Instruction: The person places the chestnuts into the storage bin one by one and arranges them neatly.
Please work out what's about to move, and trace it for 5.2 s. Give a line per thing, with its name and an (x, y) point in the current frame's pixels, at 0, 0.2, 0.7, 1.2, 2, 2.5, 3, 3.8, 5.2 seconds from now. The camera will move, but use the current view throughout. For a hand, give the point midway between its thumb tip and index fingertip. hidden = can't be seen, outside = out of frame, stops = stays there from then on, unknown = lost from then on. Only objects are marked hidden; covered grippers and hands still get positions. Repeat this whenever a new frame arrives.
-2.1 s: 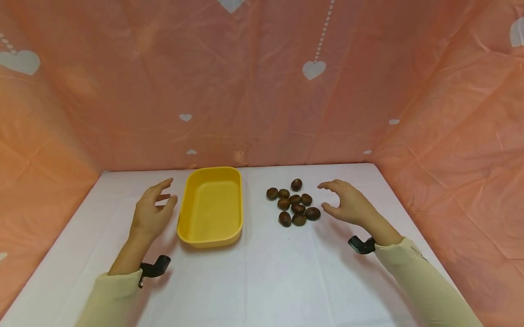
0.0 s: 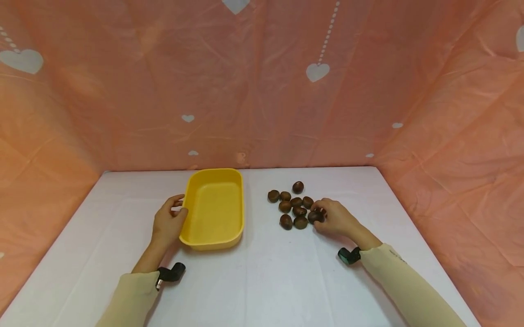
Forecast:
brown chestnut: (315, 216) (316, 214) (308, 208) (294, 204) (249, 206) (230, 214) (225, 223) (225, 228) (228, 230)
right hand: (311, 218) (312, 216) (304, 210) (283, 205) (244, 208) (225, 216) (220, 227) (221, 232) (227, 217)

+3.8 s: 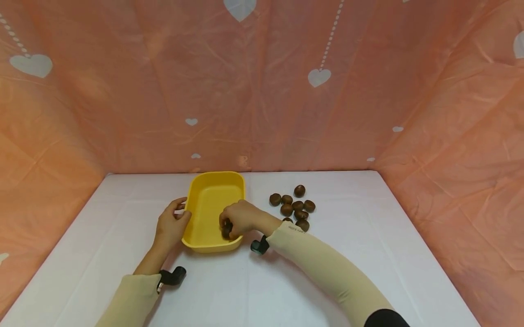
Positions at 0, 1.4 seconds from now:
right hand: (223, 235) (229, 219)

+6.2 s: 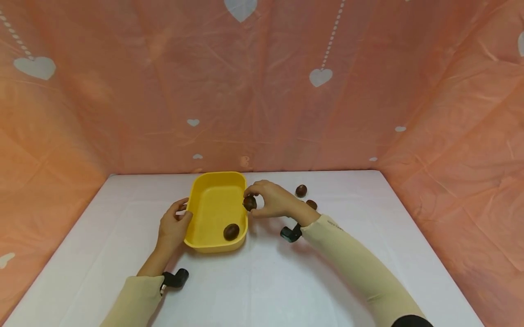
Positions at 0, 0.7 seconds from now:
brown chestnut: (250, 203) (233, 207)
right hand: (246, 207) (228, 209)

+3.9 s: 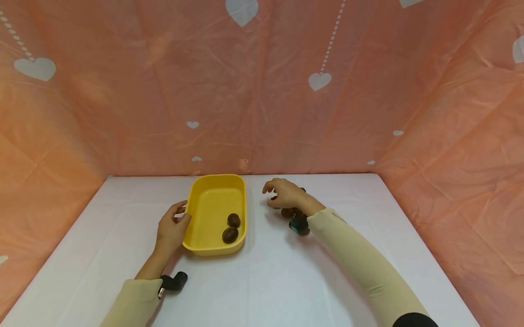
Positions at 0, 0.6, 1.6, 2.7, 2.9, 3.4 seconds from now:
brown chestnut: (275, 200) (276, 201) (273, 199) (254, 192) (247, 192) (233, 194)
right hand: (262, 198) (270, 201) (267, 202) (247, 195) (240, 194) (227, 197)

